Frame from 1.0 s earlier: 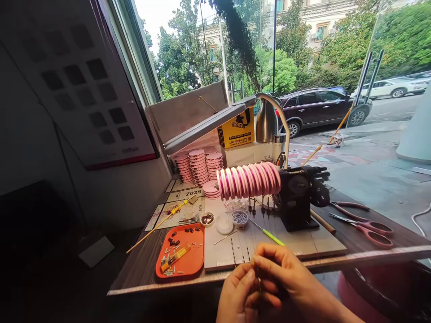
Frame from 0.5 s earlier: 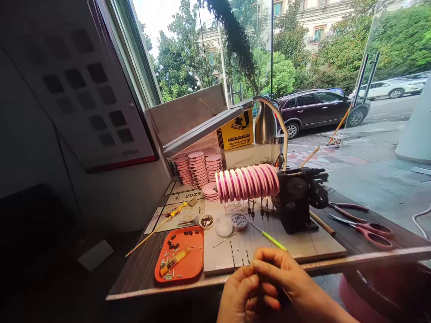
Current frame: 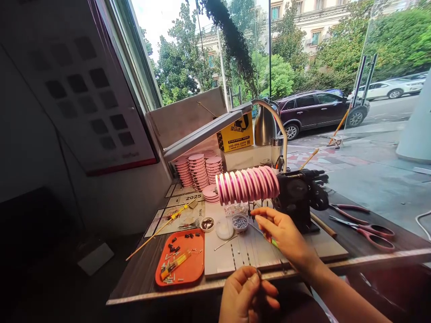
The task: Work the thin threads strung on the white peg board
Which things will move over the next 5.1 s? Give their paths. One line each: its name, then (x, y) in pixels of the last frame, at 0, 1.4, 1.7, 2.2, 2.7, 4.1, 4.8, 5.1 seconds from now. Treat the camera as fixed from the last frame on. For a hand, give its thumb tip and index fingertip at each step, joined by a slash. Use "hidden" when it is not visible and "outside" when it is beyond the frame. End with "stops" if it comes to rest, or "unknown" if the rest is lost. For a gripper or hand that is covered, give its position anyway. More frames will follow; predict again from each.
thin thread with small black beads: (258, 269) (256, 271) (254, 269) (249, 229) (258, 218) (260, 267) (261, 252) (258, 213)
left hand: (262, 272)/(258, 277) (260, 271)/(257, 278) (260, 268)/(258, 278) (257, 265)/(241, 246) (260, 220)/(265, 234) (267, 282)/(253, 259) (251, 205)/(253, 208) (254, 208)/(257, 213)
right hand: (255, 216)/(251, 215) (251, 260)/(256, 272) (252, 258)/(258, 272) (246, 210)/(250, 219) (256, 206)/(250, 212) (261, 277)/(254, 279) (269, 267)/(266, 266) (263, 213)/(258, 214)

